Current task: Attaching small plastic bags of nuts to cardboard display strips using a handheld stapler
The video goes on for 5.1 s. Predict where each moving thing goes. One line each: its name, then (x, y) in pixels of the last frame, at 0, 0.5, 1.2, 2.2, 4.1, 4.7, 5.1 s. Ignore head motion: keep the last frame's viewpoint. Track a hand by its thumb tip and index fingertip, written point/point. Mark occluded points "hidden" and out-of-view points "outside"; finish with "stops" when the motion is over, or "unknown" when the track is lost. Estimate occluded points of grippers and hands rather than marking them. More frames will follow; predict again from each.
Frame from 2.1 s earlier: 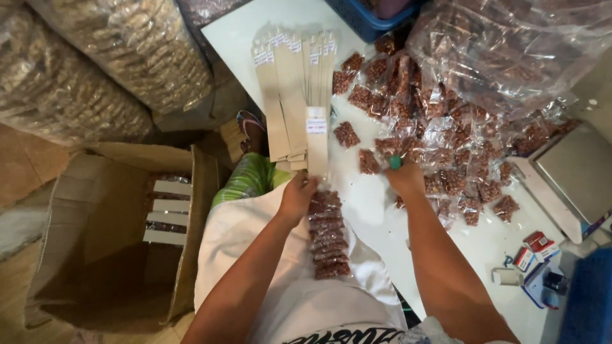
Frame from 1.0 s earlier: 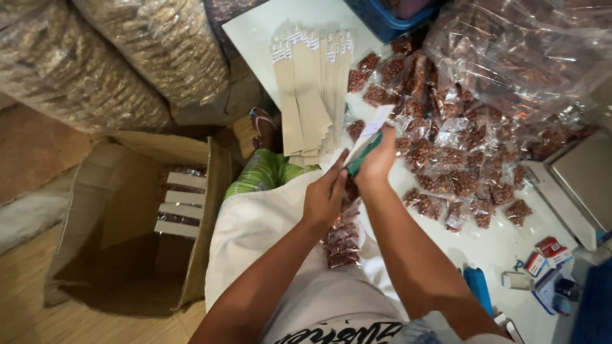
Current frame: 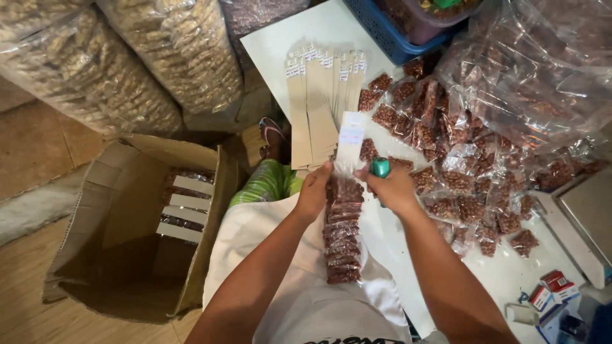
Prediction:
green handheld stapler: (381, 168) (380, 157) (400, 180) (379, 149) (481, 207) (412, 222) (376, 187)
labeled cardboard display strip: (345, 193) (347, 192) (330, 198) (343, 195) (169, 259) stops
small clear bag of nuts: hidden hidden (399, 168) (347, 178) hidden hidden hidden
left hand: (333, 167)/(339, 168) (341, 176)/(344, 162) (329, 168)/(326, 174) (340, 159)/(343, 152) (208, 235)/(209, 246) (303, 154)/(292, 154) (286, 145)/(281, 145)
right hand: (360, 178)/(368, 179) (392, 128)/(382, 139) (405, 189)/(409, 170) (360, 153)/(364, 152) (443, 183)/(456, 158) (405, 230)/(416, 204) (382, 197)/(389, 183)

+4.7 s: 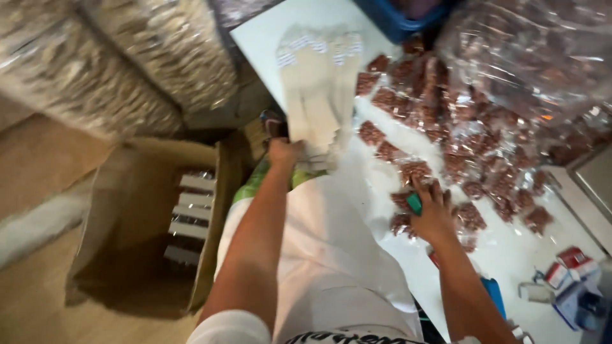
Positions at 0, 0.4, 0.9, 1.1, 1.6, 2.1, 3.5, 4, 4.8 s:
green handheld stapler: (414, 203) (376, 171) (384, 169) (390, 161) (394, 152) (377, 144) (400, 138) (364, 134) (356, 171)
labeled cardboard display strip: (293, 103) (286, 96) (336, 85) (350, 88) (348, 82) (371, 71) (342, 73) (341, 72) (304, 129)
small clear bag of nuts: (387, 152) (386, 153) (348, 200) (351, 188) (357, 183) hidden (347, 171) (343, 170) (316, 195)
left hand: (300, 143)/(290, 144) (283, 135)/(278, 136) (340, 161)/(340, 161) (346, 158)/(353, 165) (343, 163)/(345, 156) (354, 168)/(351, 152) (337, 160)/(340, 152) (332, 161)/(334, 136) (310, 168)/(311, 170)
right hand: (407, 211)/(418, 184) (382, 180)/(389, 165) (364, 182)/(367, 180) (362, 171)/(371, 172) (374, 161)/(385, 158) (386, 126)/(373, 133) (387, 116)/(387, 126) (378, 96)/(365, 102) (360, 179)/(363, 165)

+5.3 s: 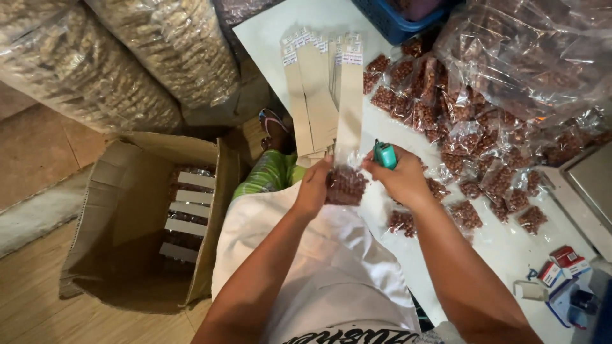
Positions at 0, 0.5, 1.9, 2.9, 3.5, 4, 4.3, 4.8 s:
green handheld stapler: (385, 156) (401, 140) (383, 162) (388, 147) (464, 161) (418, 184) (386, 171) (384, 167)
labeled cardboard display strip: (350, 115) (362, 85) (343, 132) (368, 104) (358, 177) (354, 150) (367, 144) (393, 136)
small clear bag of nuts: (343, 196) hidden (341, 219) hidden (349, 255) (342, 235) (343, 234) (342, 243)
small clear bag of nuts: (347, 180) (356, 175) (343, 201) hidden hidden hidden hidden hidden
small clear bag of nuts: hidden hidden (355, 176) (356, 186) (359, 214) hidden hidden hidden
small clear bag of nuts: hidden hidden hidden hidden hidden (383, 203) (358, 199) (363, 205)
left hand: (332, 158)/(341, 159) (343, 166)/(347, 155) (331, 169)/(339, 171) (348, 173)/(349, 155) (358, 190)/(351, 183) (349, 189)/(346, 175) (350, 176)/(353, 172) (361, 186)/(367, 163)
right hand: (366, 169)/(368, 162) (384, 135)/(383, 134) (369, 175)/(368, 168) (384, 128)/(377, 135) (436, 166)/(451, 171) (398, 200)/(395, 191) (365, 184)/(372, 176) (405, 138)/(389, 151)

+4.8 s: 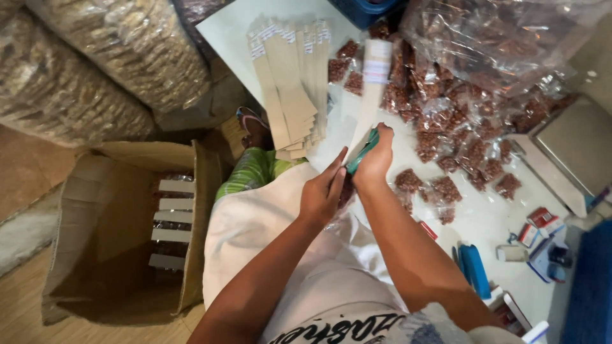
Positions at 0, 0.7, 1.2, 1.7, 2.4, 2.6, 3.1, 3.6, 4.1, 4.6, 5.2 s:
green handheld stapler: (361, 151) (449, 194) (371, 177) (367, 156) (408, 189) (422, 177) (373, 162) (359, 148) (431, 199) (428, 186) (398, 143)
labeled cardboard display strip: (366, 119) (323, 162) (339, 154) (356, 147) (323, 173) (328, 161) (340, 158) (352, 161) (307, 165) (337, 172) (349, 171)
small clear bag of nuts: (329, 231) (329, 243) (329, 245) (323, 238) (334, 250) (336, 248) (334, 248) (335, 248) (330, 245) (334, 257) (334, 256)
small clear bag of nuts: hidden (430, 191) (338, 192) (345, 192) (332, 189) (332, 187) hidden hidden hidden hidden hidden
small clear bag of nuts: hidden (409, 180) (409, 180) (409, 180) (401, 179) (395, 191) (342, 183) (347, 189) (317, 177) hidden hidden
small clear bag of nuts: hidden hidden hidden hidden hidden hidden hidden hidden (427, 191) (382, 202) (349, 182)
left hand: (340, 172)/(344, 149) (331, 174)/(320, 172) (324, 171)/(329, 165) (339, 174)/(345, 156) (320, 171)/(321, 170) (331, 172)/(322, 166) (330, 164)/(334, 160) (338, 167)/(343, 144) (313, 158)/(309, 162) (342, 168)/(339, 159) (339, 166)/(343, 153)
right hand: (378, 121)/(364, 135) (431, 199)/(442, 191) (350, 177)/(358, 178) (379, 125)/(365, 140) (398, 200)/(418, 189) (402, 189)/(408, 180) (348, 165)/(358, 167) (379, 114)/(366, 121) (429, 216)/(437, 195) (405, 195)/(407, 190) (393, 124)/(385, 130)

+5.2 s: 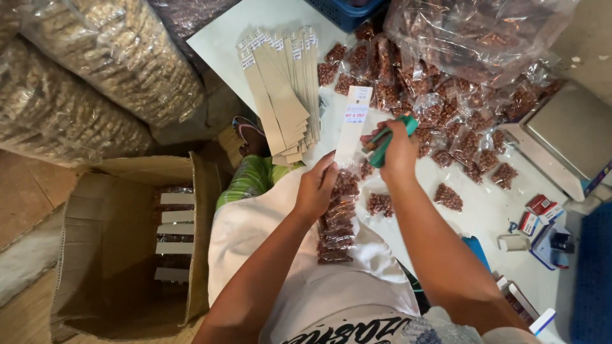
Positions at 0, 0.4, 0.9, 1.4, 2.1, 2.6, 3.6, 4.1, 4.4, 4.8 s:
green handheld stapler: (390, 140) (358, 148) (468, 185) (389, 149) (362, 137) (431, 134) (372, 124) (339, 130) (419, 131) (464, 153)
labeled cardboard display strip: (344, 172) (345, 178) (317, 176) (336, 174) (341, 174) (322, 180) (336, 174) (329, 179) (282, 177) (166, 195)
small clear bag of nuts: (345, 183) (337, 181) (327, 180) hidden hidden hidden hidden hidden hidden hidden
small clear bag of nuts: (447, 197) (447, 197) (444, 197) (344, 175) (344, 174) (328, 171) hidden hidden hidden hidden
small clear bag of nuts: hidden hidden hidden hidden hidden (418, 140) (338, 160) (301, 189) (268, 216) hidden
left hand: (334, 167)/(337, 154) (340, 174)/(344, 146) (318, 158)/(317, 161) (328, 151)/(330, 147) (339, 151)/(342, 136) (322, 151)/(317, 158) (330, 139)/(331, 132) (325, 159)/(320, 135) (246, 190)/(249, 172) (148, 195)/(145, 195)
right hand: (384, 122)/(377, 129) (376, 111)/(364, 121) (455, 193)/(462, 196) (367, 161)/(368, 156) (382, 107)/(369, 107) (410, 141)/(428, 140) (355, 121)/(357, 120) (359, 90)/(347, 106) (411, 105)/(406, 76) (475, 126)/(461, 118)

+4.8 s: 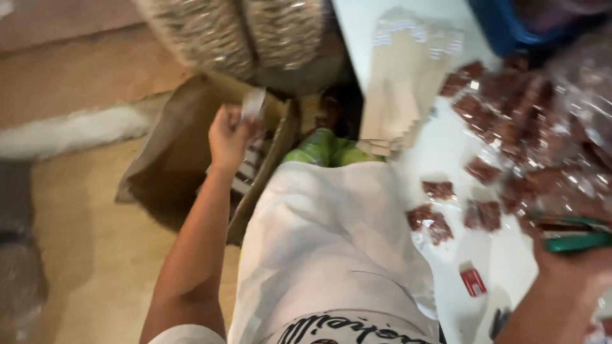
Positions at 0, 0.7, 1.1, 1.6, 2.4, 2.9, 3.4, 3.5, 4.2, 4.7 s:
green handheld stapler: (572, 235) (498, 236) (461, 194) (448, 194) (464, 188) (490, 175) (456, 173) (481, 186) (481, 198) (488, 177)
labeled cardboard display strip: (249, 129) (252, 142) stops
labeled cardboard display strip: (378, 84) (379, 77) (374, 82) (395, 81) (438, 100) (432, 86) (510, 106) (481, 108) (459, 96) (504, 90)
small clear bag of nuts: (438, 189) (438, 189) (445, 185) (443, 185) (415, 201) (418, 193) (418, 205) (417, 208) (402, 187) hidden
small clear bag of nuts: hidden hidden hidden hidden hidden hidden hidden hidden (425, 208) (429, 189)
left hand: (247, 121)/(246, 120) (369, 128)/(353, 129) (360, 120)/(353, 124) (372, 155)/(373, 153) (410, 177)/(416, 175) (408, 174)/(413, 163) (430, 186)/(433, 169) (413, 183)/(415, 176) (403, 159)/(409, 152) (430, 170)/(437, 157)
right hand: (605, 215)/(590, 198) (482, 227)/(486, 225) (446, 197)/(456, 199) (442, 207)/(448, 196) (429, 191)/(446, 188) (468, 167)/(466, 175) (484, 150)/(467, 158) (473, 172)/(472, 177) (458, 199)/(457, 192) (467, 165)/(469, 169)

